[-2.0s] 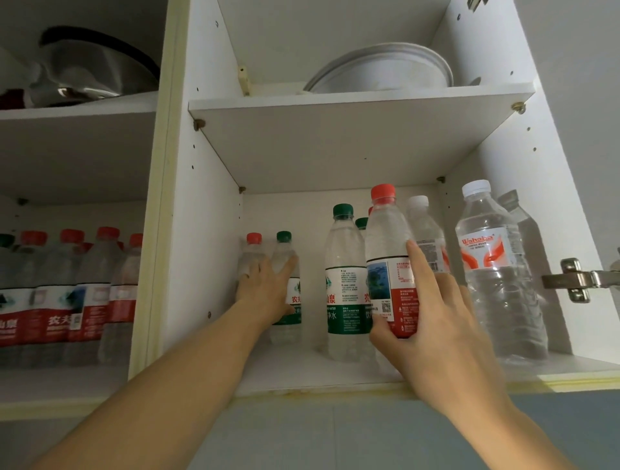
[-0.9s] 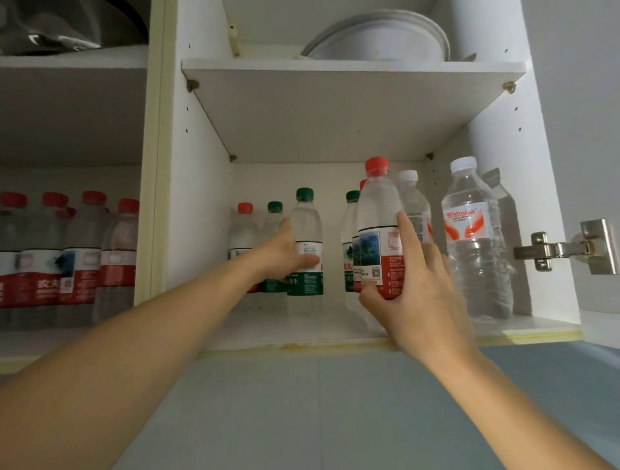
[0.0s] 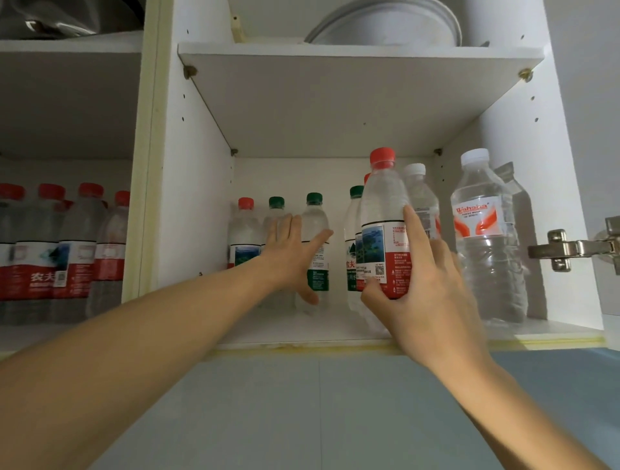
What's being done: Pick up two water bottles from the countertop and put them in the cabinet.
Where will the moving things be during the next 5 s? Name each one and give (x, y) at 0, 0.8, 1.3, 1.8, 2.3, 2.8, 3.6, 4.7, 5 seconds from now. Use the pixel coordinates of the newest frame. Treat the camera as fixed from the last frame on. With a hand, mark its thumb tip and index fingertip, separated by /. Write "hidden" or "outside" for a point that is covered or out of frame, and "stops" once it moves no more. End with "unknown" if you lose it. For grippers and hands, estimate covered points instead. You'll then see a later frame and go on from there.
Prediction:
red-capped water bottle with landscape label: (386, 242) (386, 240) (396, 239) (284, 247) (251, 250) stops
green-capped water bottle with green label: (354, 250) (354, 250) (354, 250) (354, 250) (354, 250) (346, 249) (330, 253) (314, 250) (314, 250)
left hand: (319, 299)/(328, 224) (310, 296)/(324, 239) (355, 192)/(355, 198) (302, 232)/(289, 206) (262, 243)/(218, 193) (261, 240)/(216, 196) (259, 239)/(215, 195) (275, 257)/(218, 200) (274, 256)/(216, 199)
right hand: (368, 282)/(411, 205) (367, 282)/(411, 207) (377, 281)/(422, 207) (341, 207)/(340, 202) (335, 188)/(352, 173) (344, 197)/(349, 194) (326, 205)/(338, 199) (364, 207)/(373, 201) (365, 210)/(368, 207)

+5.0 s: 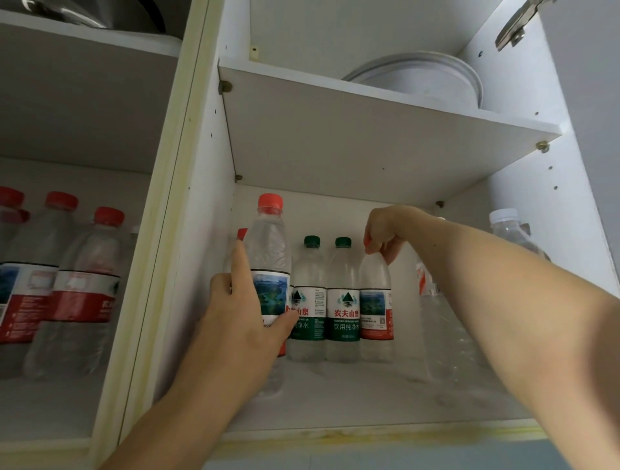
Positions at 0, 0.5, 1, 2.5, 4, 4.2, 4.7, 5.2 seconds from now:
red-capped water bottle with landscape label: (268, 293) (267, 287) (270, 292) (270, 292) (270, 292) (270, 292) (255, 288) (230, 293)
white-capped water bottle with red and white label: (446, 315) (446, 315) (446, 315) (426, 300) (410, 296) stops
white-capped water bottle with red and white label: (512, 235) (512, 235) (506, 303) (448, 302) (440, 296) stops
left hand: (298, 303)/(235, 230) (303, 304)/(241, 226) (461, 301)/(410, 234) (445, 354)/(442, 274) (433, 278)/(432, 244) (378, 256)/(376, 235) (200, 258)/(195, 193) (172, 254)/(169, 196)
right hand: (373, 254)/(374, 250) (350, 208)/(347, 194) (502, 277)/(512, 207) (470, 359)/(467, 267) (448, 314)/(438, 292) (406, 301)/(403, 299) (243, 337)/(253, 307) (224, 334)/(226, 316)

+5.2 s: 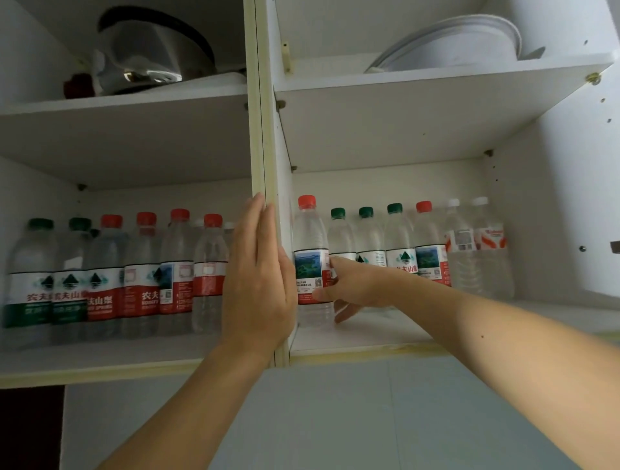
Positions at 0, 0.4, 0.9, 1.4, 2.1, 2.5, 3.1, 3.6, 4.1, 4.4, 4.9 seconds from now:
left hand: (278, 242)/(266, 204) (281, 239)/(267, 201) (314, 294)/(298, 252) outside unknown
right hand: (311, 294)/(310, 281) (308, 291)/(313, 281) (426, 340)/(408, 326) outside unknown

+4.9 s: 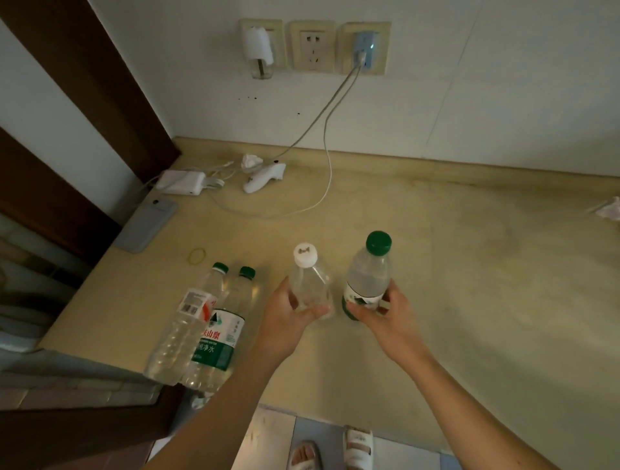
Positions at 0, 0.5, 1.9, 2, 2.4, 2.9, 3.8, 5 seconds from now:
clear unlabelled bottle with white cap: (311, 284) (389, 150) hidden hidden hidden hidden hidden hidden
green-capped water bottle with green label: (368, 278) (583, 169) hidden hidden hidden hidden hidden hidden
green-capped bottle with red and white barcode label: (188, 323) (188, 323) hidden hidden hidden hidden (172, 323) (169, 254)
green-capped water bottle with green label: (223, 330) hidden hidden hidden hidden hidden (202, 329) (213, 257)
left hand: (329, 309)/(315, 286) (417, 211)/(402, 153) unknown
right hand: (349, 305)/(363, 278) (452, 246)/(495, 189) unknown

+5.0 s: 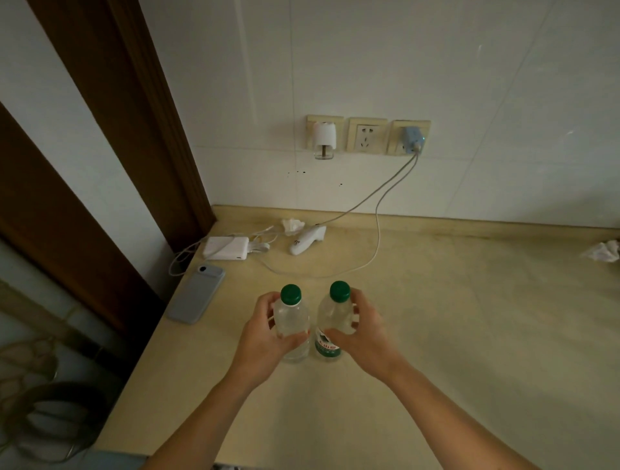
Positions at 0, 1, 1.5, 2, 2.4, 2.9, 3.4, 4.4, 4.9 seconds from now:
green-capped bottle with red and white barcode label: (292, 323) (319, 257) hidden hidden hidden hidden hidden hidden hidden
green-capped water bottle with green label: (333, 322) (375, 267) hidden hidden hidden hidden hidden hidden hidden
left hand: (310, 335)/(287, 296) (338, 291)/(316, 250) unknown
right hand: (324, 331)/(338, 291) (353, 306)/(372, 269) outside unknown

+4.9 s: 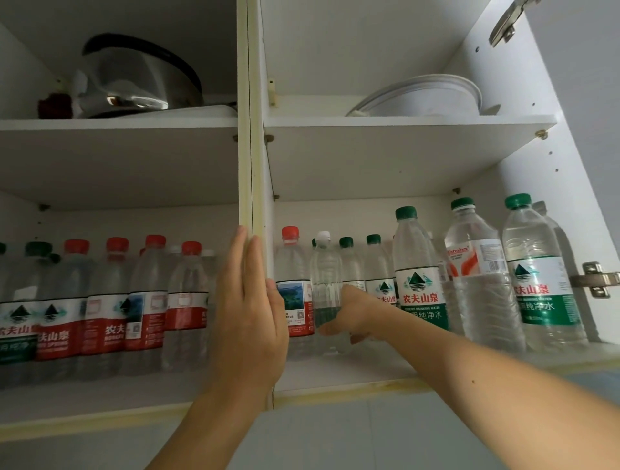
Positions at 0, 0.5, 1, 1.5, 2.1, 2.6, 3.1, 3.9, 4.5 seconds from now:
green-capped water bottle with green label: (418, 281) (418, 281) (398, 285) (366, 289) stops
green-capped bottle with red and white barcode label: (481, 277) (481, 277) (481, 277) (481, 277) (481, 277) (481, 277) (475, 278) (427, 284) (409, 285)
green-capped water bottle with green label: (539, 274) (539, 274) (539, 274) (539, 274) (539, 274) (539, 274) (519, 274) (457, 285) (441, 284)
left hand: (267, 274)/(253, 235) (336, 285)/(331, 247) (348, 262)/(336, 214) (339, 255)/(333, 234) (339, 255)/(332, 230) (461, 234)/(424, 209) (501, 300)/(435, 225) (442, 292)/(430, 210) (423, 284)/(415, 238)
right hand: (320, 332)/(329, 309) (413, 297)/(418, 256) (401, 329)/(416, 258) (370, 328)/(371, 294) (364, 330)/(364, 297) (543, 270)/(541, 231) (510, 322)/(503, 286) (463, 322)/(455, 296) (449, 323)/(439, 297)

